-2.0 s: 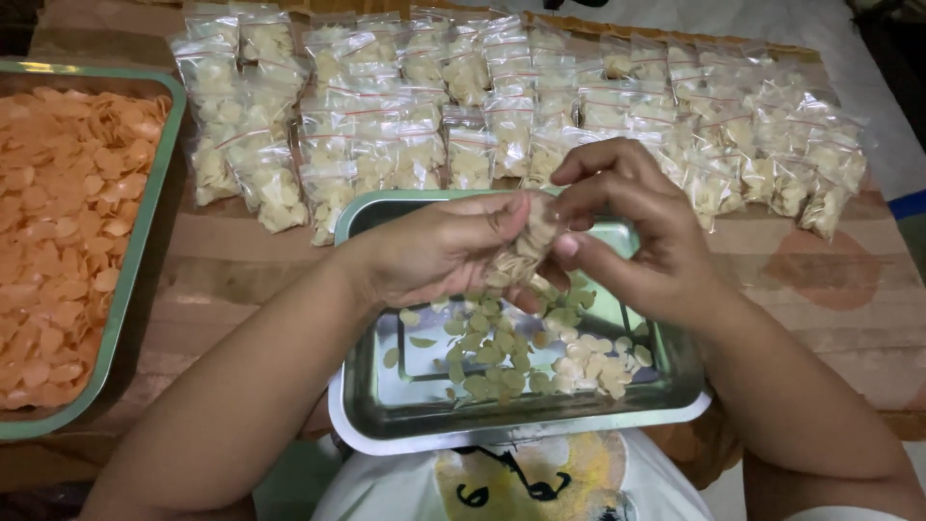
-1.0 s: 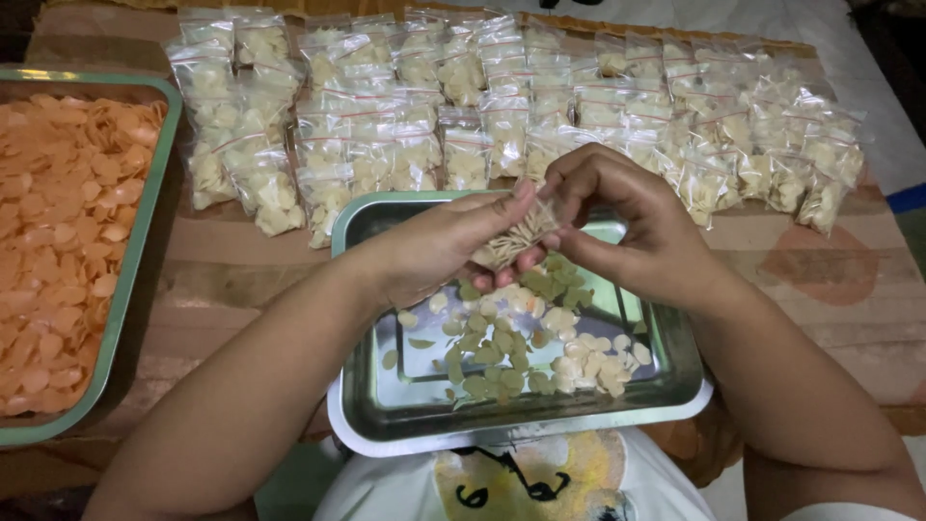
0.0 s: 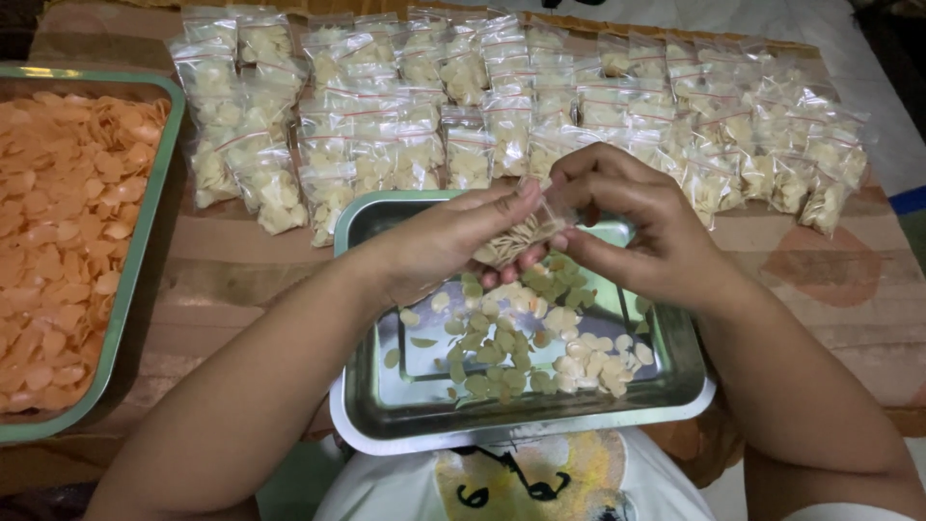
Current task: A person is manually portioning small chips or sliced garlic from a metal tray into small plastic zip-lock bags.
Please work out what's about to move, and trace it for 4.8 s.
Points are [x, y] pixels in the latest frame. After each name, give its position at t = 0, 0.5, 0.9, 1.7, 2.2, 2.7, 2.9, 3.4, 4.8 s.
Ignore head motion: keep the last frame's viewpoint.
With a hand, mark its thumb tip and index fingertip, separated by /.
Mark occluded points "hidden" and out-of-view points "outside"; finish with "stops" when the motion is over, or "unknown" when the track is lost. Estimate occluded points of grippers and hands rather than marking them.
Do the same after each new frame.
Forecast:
small zip-lock bag of pale chips: [521, 237] [524, 244] [525, 245] [523, 251] [519, 248] [529, 245] [526, 238] [538, 249] hidden
left hand: [544, 193]/[565, 244] [548, 204]/[562, 250] [545, 204]/[574, 233] [551, 213]/[570, 245] [535, 200]/[574, 234] [547, 288]/[576, 237] [549, 280]/[574, 219] [556, 299]/[578, 249] [541, 218]/[555, 206]
right hand: [553, 237]/[543, 217] [563, 243]/[546, 230] [563, 248]/[534, 213] [561, 260]/[564, 246] [556, 243]/[549, 237] [550, 240]/[526, 219] [544, 226]/[542, 219] [552, 258]/[543, 249] [649, 63]/[640, 42]

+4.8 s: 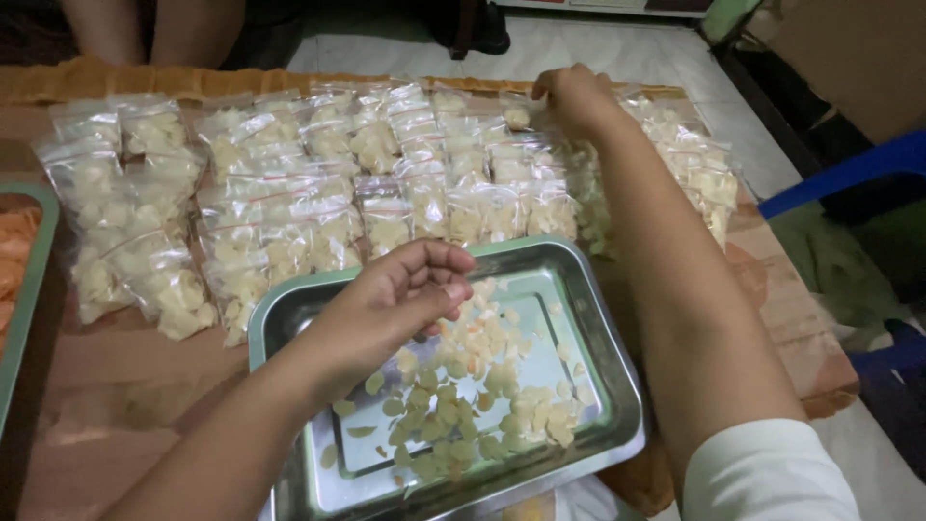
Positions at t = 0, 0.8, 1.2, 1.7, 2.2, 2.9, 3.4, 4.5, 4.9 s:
small zip-lock bag of pale chips: [550, 116] [479, 258] [460, 312] [452, 311] [463, 310] [472, 316] [473, 331] [414, 280] [411, 280]
left hand: [460, 290]/[473, 272] [472, 296]/[447, 234] [462, 311]/[463, 301] [444, 308]/[447, 303] [451, 299]/[470, 282] [476, 337]/[468, 338] [486, 332]/[507, 327] [419, 245]/[455, 254] [416, 241]/[444, 254]
right hand: [545, 117]/[534, 99] [505, 226]/[481, 209] [483, 289]/[479, 261] [480, 279]/[472, 285] [479, 297]/[484, 295] [486, 318]/[491, 320] [484, 320]/[479, 309] [517, 367]/[477, 325] [486, 324]/[464, 316]

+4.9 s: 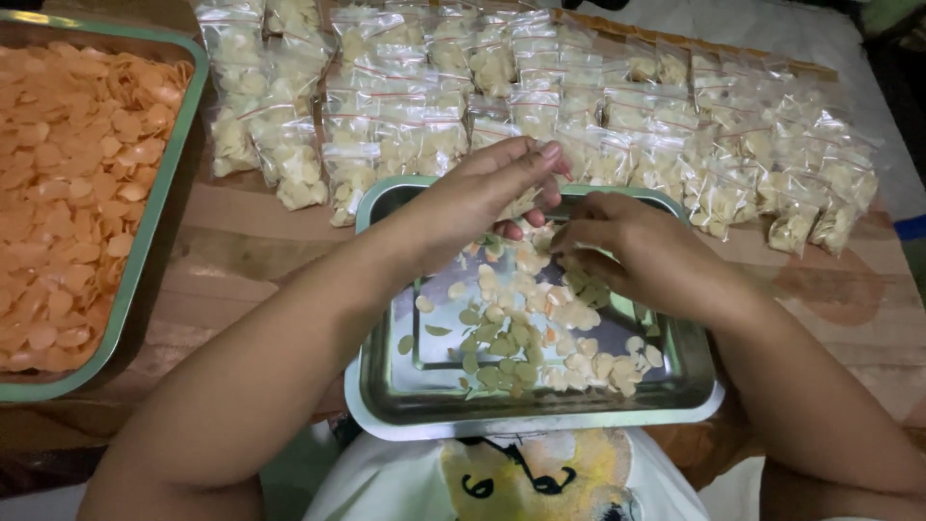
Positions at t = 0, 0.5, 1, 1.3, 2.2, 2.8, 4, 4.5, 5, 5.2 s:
small zip-lock bag of pale chips: [521, 197] [524, 199] [524, 197] [521, 197] [518, 198] [507, 180] [514, 189] stops
left hand: [556, 145]/[563, 176] [556, 149]/[564, 177] [554, 146]/[563, 176] [551, 147]/[563, 179] [546, 148]/[555, 182] [525, 125]/[548, 153] [535, 138]/[552, 164] stops
right hand: [576, 262]/[555, 250] [548, 266]/[543, 262] [563, 305]/[548, 305] [552, 316]/[546, 306] [550, 322]/[551, 307] [551, 308]/[505, 293] [628, 333]/[560, 329] [570, 342]/[536, 326] [590, 400]/[558, 323] [578, 447]/[552, 379]

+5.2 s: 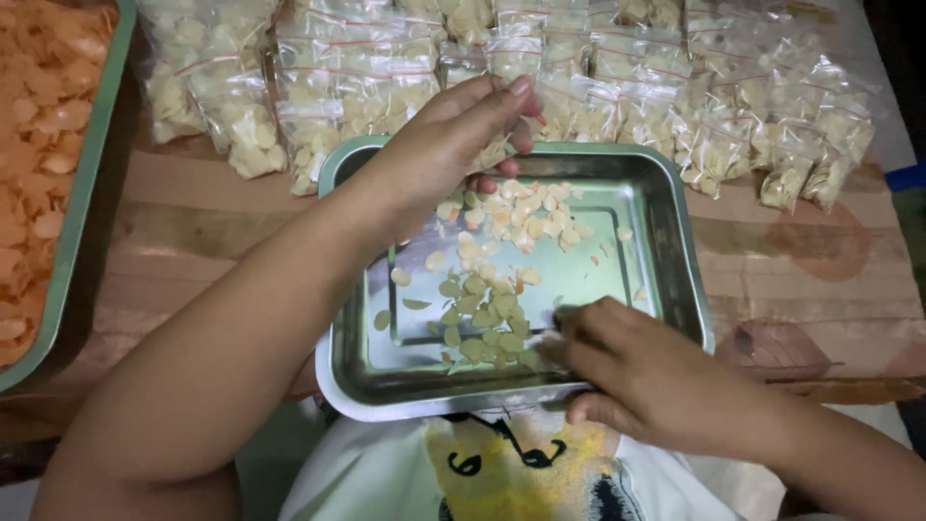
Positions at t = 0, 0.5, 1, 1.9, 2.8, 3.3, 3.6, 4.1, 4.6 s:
small zip-lock bag of pale chips: [495, 146] [508, 163] [528, 166] [539, 244] [538, 238] [538, 235] [518, 143] [510, 151] [514, 203]
handful of pale chips: [581, 318] [597, 274] [613, 229] [617, 171] [633, 139] [637, 136] hidden hidden hidden
left hand: [523, 87]/[538, 120] [543, 108]/[555, 134] [549, 131]/[572, 136] [574, 233]/[580, 216] [565, 229]/[581, 212] [565, 220]/[584, 203] [511, 73]/[567, 116] [512, 70]/[574, 130] [549, 123]/[565, 193]
right hand: [567, 417]/[540, 349] [551, 358]/[588, 367] [606, 166]/[599, 199] [638, 42]/[639, 133] [645, 47]/[634, 132] [656, 52]/[636, 132] [689, 53]/[689, 139] [562, 176]/[574, 196] [544, 210]/[530, 179]

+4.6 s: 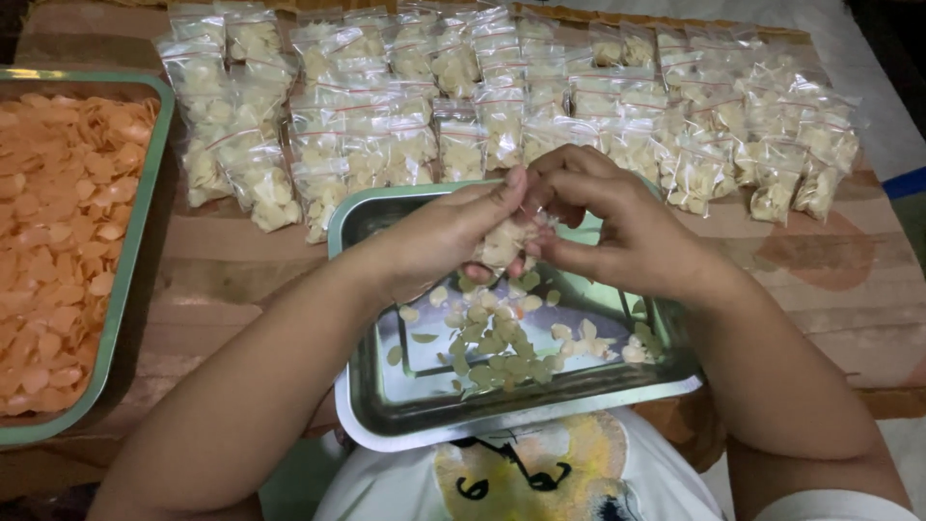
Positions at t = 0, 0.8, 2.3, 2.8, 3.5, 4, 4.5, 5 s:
small zip-lock bag of pale chips: [505, 242] [511, 242] [522, 248] [522, 241] [525, 229] [526, 236] [525, 229] [553, 211]
left hand: [526, 172]/[552, 228] [537, 190]/[552, 242] [541, 197]/[565, 216] [544, 191]/[568, 222] [559, 263]/[570, 218] [559, 275]/[559, 245] [558, 261]/[565, 217] [557, 247]/[566, 216]
right hand: [534, 246]/[519, 219] [539, 258]/[561, 244] [565, 254]/[533, 229] [589, 233]/[571, 229] [551, 228]/[544, 215] [543, 225]/[539, 217] [541, 222]/[558, 227] [560, 187]/[561, 193]

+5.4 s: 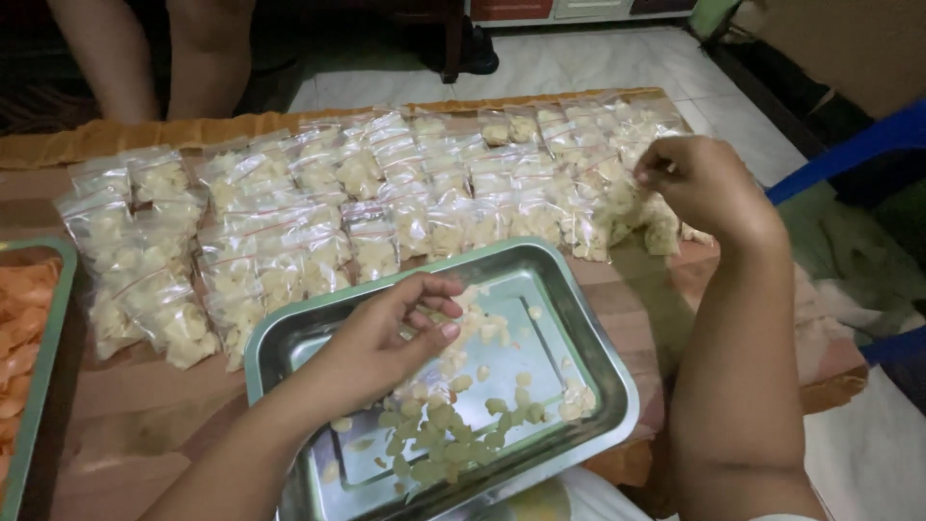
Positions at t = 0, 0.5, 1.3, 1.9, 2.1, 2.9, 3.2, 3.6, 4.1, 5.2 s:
small zip-lock bag of pale chips: [625, 200] [629, 238] stops
small zip-lock bag of pale chips: [495, 130] [495, 130] [492, 127] [489, 129] [465, 132] [423, 318] [421, 319] [425, 318] [431, 327] [421, 336]
left hand: [455, 332]/[465, 292] [453, 317]/[472, 305] [445, 312]/[459, 297] [438, 313]/[452, 294] [424, 298]/[422, 258] [423, 298]/[423, 308] [422, 311]/[430, 309] [421, 311]/[425, 260] [429, 312]/[437, 306] [427, 322]/[427, 284]
right hand: [649, 177]/[639, 185] [583, 154]/[579, 134] [500, 131]/[480, 104] [495, 111]/[482, 110] [480, 113]/[467, 118] [445, 279]/[437, 289] [434, 294]/[430, 294] [448, 303]/[453, 300] [451, 307]/[458, 306] [439, 304]/[435, 317]

